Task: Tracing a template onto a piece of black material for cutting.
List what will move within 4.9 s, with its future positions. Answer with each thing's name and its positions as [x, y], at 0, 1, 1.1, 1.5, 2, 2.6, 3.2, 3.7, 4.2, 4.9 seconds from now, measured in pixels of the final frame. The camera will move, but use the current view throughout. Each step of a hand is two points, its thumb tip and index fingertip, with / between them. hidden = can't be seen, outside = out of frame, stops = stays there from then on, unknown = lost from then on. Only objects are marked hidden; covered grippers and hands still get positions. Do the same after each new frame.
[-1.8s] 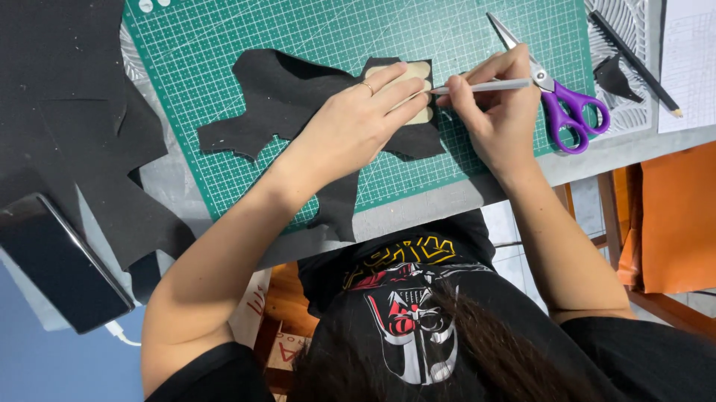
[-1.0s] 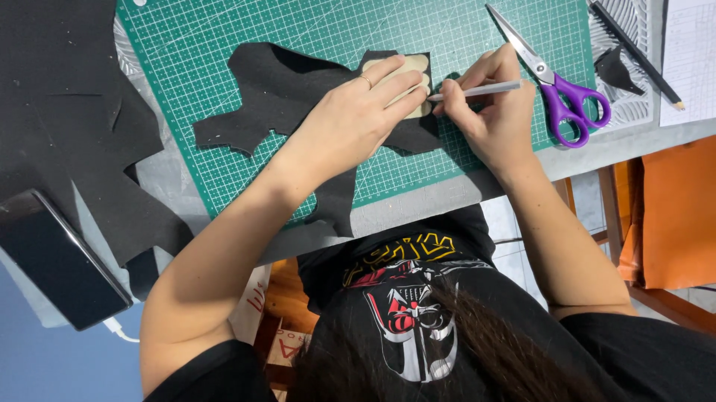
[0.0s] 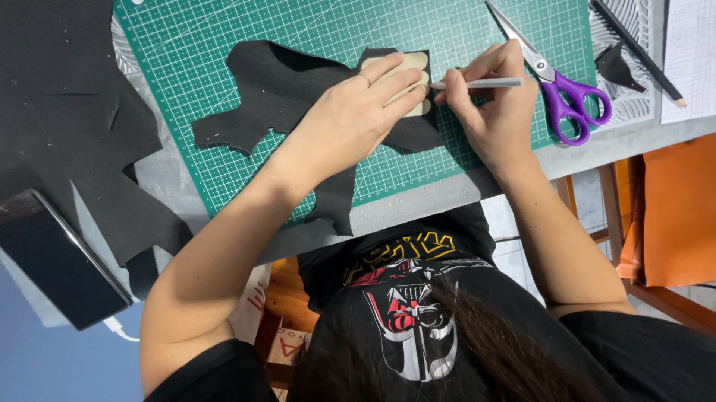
white pencil: [475, 84] [476, 93] [478, 92] [477, 99] [476, 103] [499, 91] [492, 95] [500, 88] [489, 63] [487, 62]
left hand: [398, 109]/[425, 86] [396, 113]/[425, 99] [396, 114]/[425, 100] [395, 112]/[423, 100] [398, 111]/[431, 95] [393, 111]/[435, 98] [413, 102]/[442, 101] [414, 99]/[447, 101] [418, 101]/[446, 101] [420, 95]/[448, 98]
right hand: [447, 72]/[475, 79] [447, 83]/[475, 88] [450, 83]/[478, 88] [451, 87]/[476, 93] [448, 92]/[477, 93] [469, 87]/[497, 79] [472, 83]/[492, 75] [480, 74]/[496, 62] [484, 68]/[478, 45] [478, 67]/[472, 52]

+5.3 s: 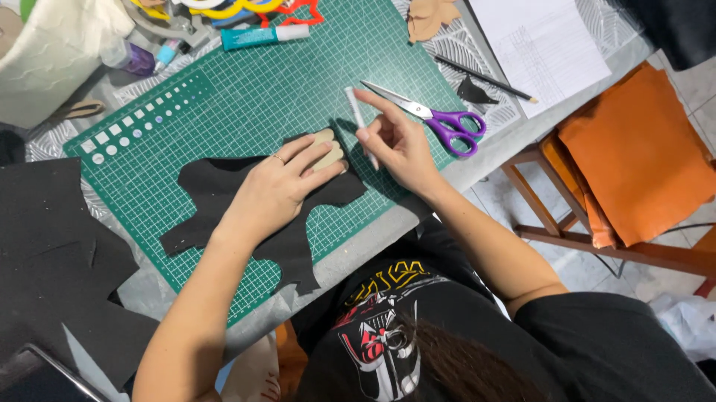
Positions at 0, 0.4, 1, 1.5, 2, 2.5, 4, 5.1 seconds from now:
white pencil: [362, 127] [363, 123] [361, 126] [358, 127] [357, 129] [356, 129] [380, 128] [386, 210]
irregular black material scrap: [229, 193] [229, 193] [229, 193] [229, 193] [229, 193] [229, 193] [229, 193] [296, 240]
right hand: [360, 130]/[362, 91] [357, 132]/[362, 90] [355, 133]/[352, 113] [352, 136]/[350, 117] [350, 138]/[347, 120] [349, 137]/[347, 121] [376, 127]/[372, 115] [363, 194]/[358, 187]

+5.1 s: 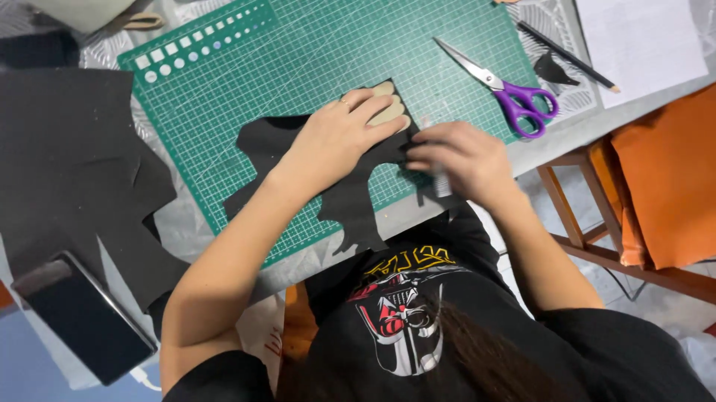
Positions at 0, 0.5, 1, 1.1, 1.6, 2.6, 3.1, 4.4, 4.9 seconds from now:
white pencil: [441, 176] [456, 89] [444, 102] [441, 103] [444, 109] [446, 112] [444, 112] [440, 113] [438, 117]
left hand: [376, 120]/[405, 117] [378, 134]/[400, 118] stops
right hand: [422, 155]/[416, 147] [443, 91]/[458, 78] [427, 93]/[451, 94] [424, 95]/[450, 95] [427, 98]/[452, 100] [430, 100]/[454, 101] [427, 101]/[452, 102] [424, 105]/[447, 103] [420, 109]/[443, 108]

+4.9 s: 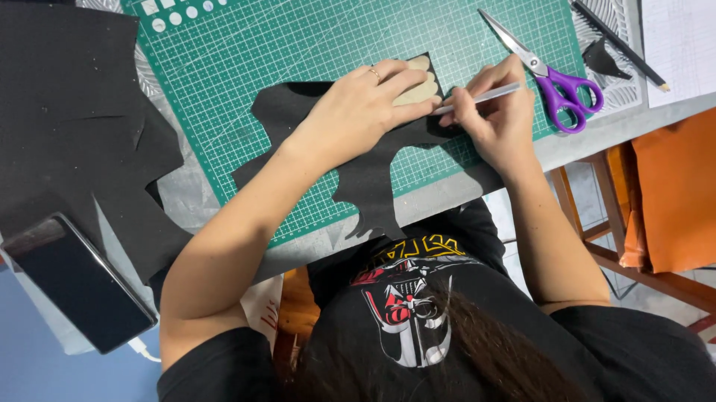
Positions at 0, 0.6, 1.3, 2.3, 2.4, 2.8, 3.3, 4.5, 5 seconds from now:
white pencil: [475, 99] [471, 103] [468, 105] [450, 115] [452, 113] [457, 110] [450, 114] [426, 57] [415, 70]
left hand: [405, 113]/[432, 99] [406, 110]/[434, 97] [406, 106]/[440, 95] [412, 112]/[424, 104] [414, 113]/[425, 105] [412, 114]/[425, 102] [410, 114]/[422, 106] [459, 158]/[433, 105] [465, 165]/[431, 106]
right hand: [456, 89]/[483, 90] [449, 95]/[477, 95] [443, 98]/[472, 98] [425, 109]/[455, 109] [427, 108]/[456, 108] [437, 100]/[461, 102] [425, 108]/[452, 109] [403, 63]/[427, 47] [393, 69]/[416, 63]

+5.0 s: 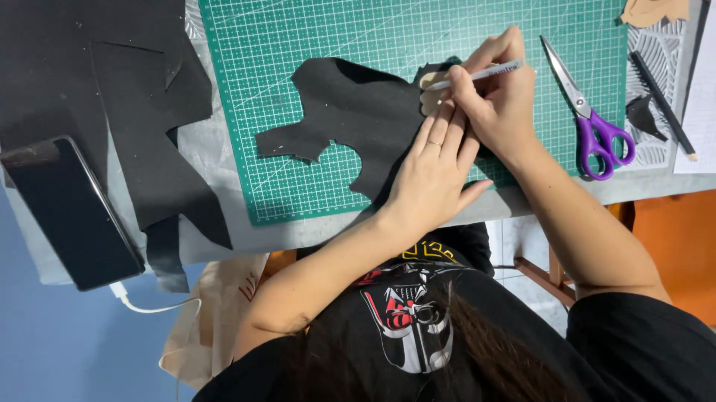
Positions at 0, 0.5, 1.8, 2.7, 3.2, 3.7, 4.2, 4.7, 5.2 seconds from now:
white pencil: [473, 76] [466, 79] [466, 80] [473, 83] [468, 89] [470, 93] [469, 93] stops
right hand: [451, 69]/[476, 68] [439, 73]/[470, 73] [438, 75]/[471, 74] [443, 81]/[475, 77] [439, 83]/[471, 80] [445, 90]/[474, 87] [440, 93]/[477, 88] [439, 85]/[474, 80] [439, 87]/[472, 83]

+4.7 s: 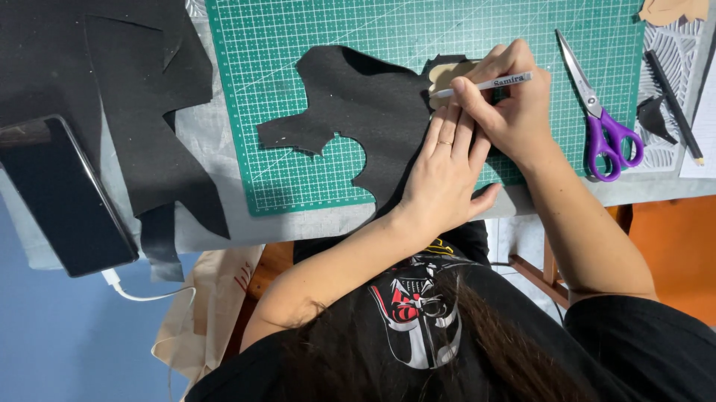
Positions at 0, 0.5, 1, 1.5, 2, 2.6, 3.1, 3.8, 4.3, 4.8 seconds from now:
white pencil: [481, 86] [483, 86] [529, 56] [516, 85] [489, 97] [486, 104] [485, 105] [499, 102] [487, 110] [483, 115]
irregular black material scrap: [374, 113] [374, 113] [374, 113] [374, 113] [374, 113] [374, 113] [374, 113] [374, 113] [374, 113] [396, 124]
beige scalloped template: [447, 84] [447, 84] [447, 84] [447, 84] [447, 84] [447, 84] [447, 84] [447, 84] [447, 84] [476, 82]
left hand: [500, 183]/[483, 115] [500, 182]/[484, 113] [506, 170]/[478, 111] [462, 97]/[463, 96] [446, 98]/[466, 95] [450, 99]/[457, 97] [443, 99]/[453, 95] [440, 106]/[452, 95] [441, 101]/[453, 94] [442, 97]/[456, 92]
right hand: [452, 82]/[489, 79] [453, 84]/[486, 81] [508, 48]/[537, 41] [502, 74]/[526, 66] [469, 88]/[495, 90] [463, 95]/[490, 96] [462, 95]/[489, 97] [479, 92]/[504, 92] [462, 101]/[490, 103] [458, 105]/[486, 106]

